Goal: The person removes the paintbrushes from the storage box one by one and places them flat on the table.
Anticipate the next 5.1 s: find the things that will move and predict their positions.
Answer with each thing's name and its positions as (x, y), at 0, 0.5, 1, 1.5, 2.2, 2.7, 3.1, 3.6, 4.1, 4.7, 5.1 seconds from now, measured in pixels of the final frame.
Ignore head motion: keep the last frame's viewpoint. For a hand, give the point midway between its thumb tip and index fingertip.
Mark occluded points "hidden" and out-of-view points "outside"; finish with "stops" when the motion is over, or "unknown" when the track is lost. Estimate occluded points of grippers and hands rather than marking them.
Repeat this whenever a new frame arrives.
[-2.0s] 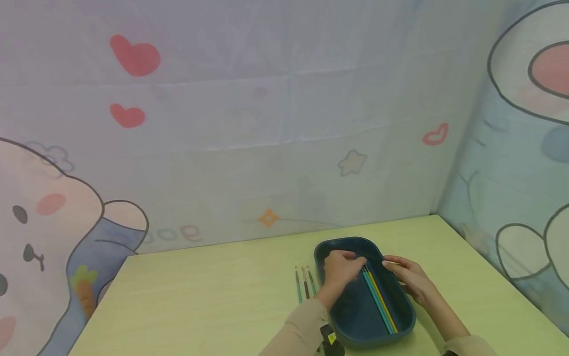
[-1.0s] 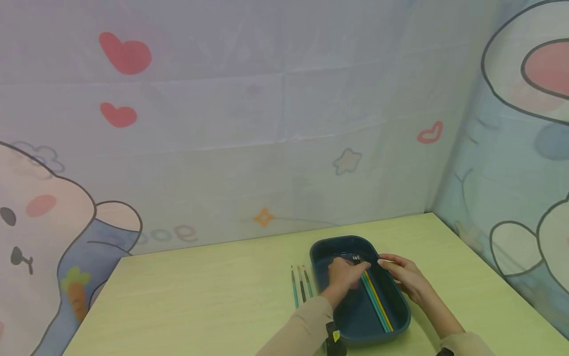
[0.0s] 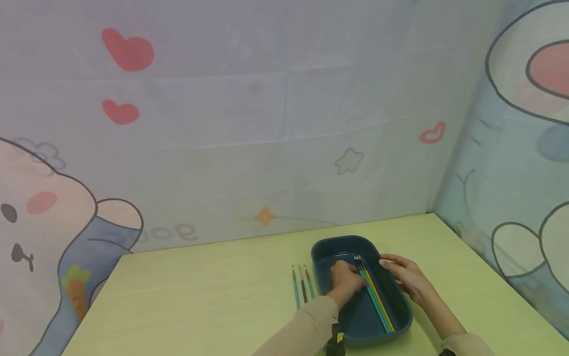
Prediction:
teal paintbrush: (372, 295) (366, 297) (364, 297) (364, 296) (367, 292) (364, 288) (360, 286) (354, 284) (347, 285) (339, 286) (334, 286)
left hand: (355, 271) (355, 276) (355, 274) (355, 269) (359, 265) (353, 260) (350, 257) (344, 255) (336, 256) (328, 256) (323, 257)

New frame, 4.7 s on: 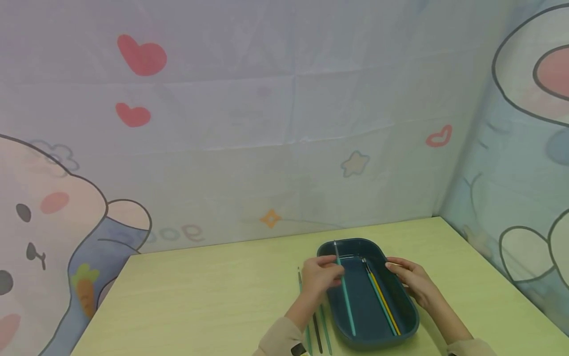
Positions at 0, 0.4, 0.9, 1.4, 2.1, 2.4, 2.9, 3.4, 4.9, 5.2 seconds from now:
teal paintbrush: (345, 288) (341, 288) (334, 290) (329, 293) (320, 302) (315, 303) (306, 308) (302, 310) stops
left hand: (334, 258) (330, 259) (324, 261) (319, 264) (311, 270) (305, 271) (297, 276) (293, 280) (293, 285) (293, 285)

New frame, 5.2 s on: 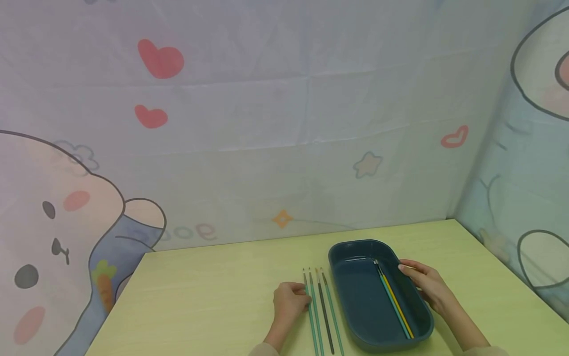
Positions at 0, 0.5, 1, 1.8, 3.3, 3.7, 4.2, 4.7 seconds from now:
left hand: (304, 285) (304, 285) (303, 284) (303, 283) (311, 267) (322, 262) (335, 259) (349, 257)

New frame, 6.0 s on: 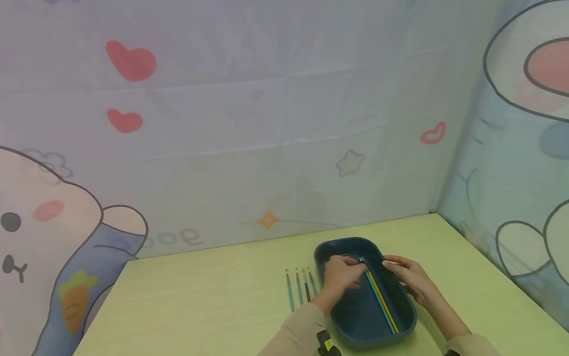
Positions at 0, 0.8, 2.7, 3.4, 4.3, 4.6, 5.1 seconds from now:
teal paintbrush: (377, 297) (377, 297) (373, 298) (370, 295) (367, 291) (366, 288) (358, 284)
left hand: (356, 259) (359, 264) (360, 274) unknown

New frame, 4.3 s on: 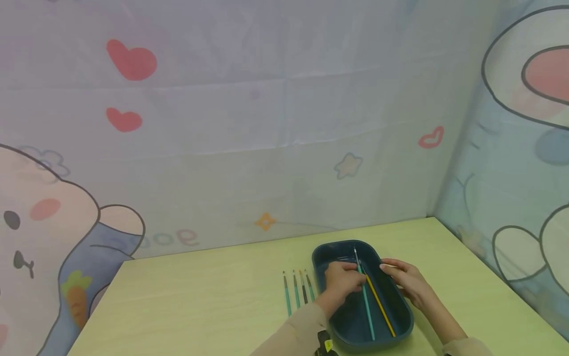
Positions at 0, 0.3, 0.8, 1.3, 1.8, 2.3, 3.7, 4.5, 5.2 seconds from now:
teal paintbrush: (365, 294) (363, 291) (355, 286) (348, 287) (340, 293) (331, 296) (304, 307) (288, 312) (284, 315)
left hand: (355, 266) (352, 262) (345, 258) (337, 259) (330, 263) (322, 266) (297, 279) (280, 283) (278, 288)

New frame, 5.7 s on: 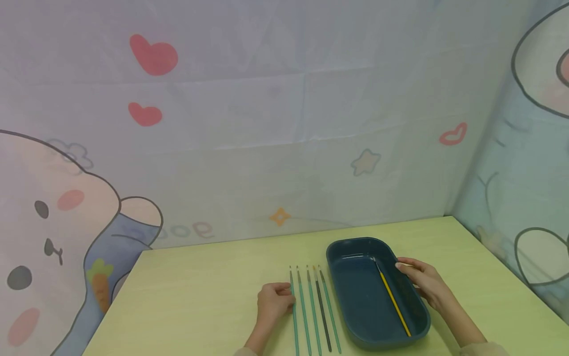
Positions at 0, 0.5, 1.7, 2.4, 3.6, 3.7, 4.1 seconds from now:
teal paintbrush: (294, 311) (295, 313) (293, 314) (292, 316) (298, 333) stops
left hand: (290, 285) (291, 287) (289, 286) (287, 286) (316, 264) (319, 264) (332, 260)

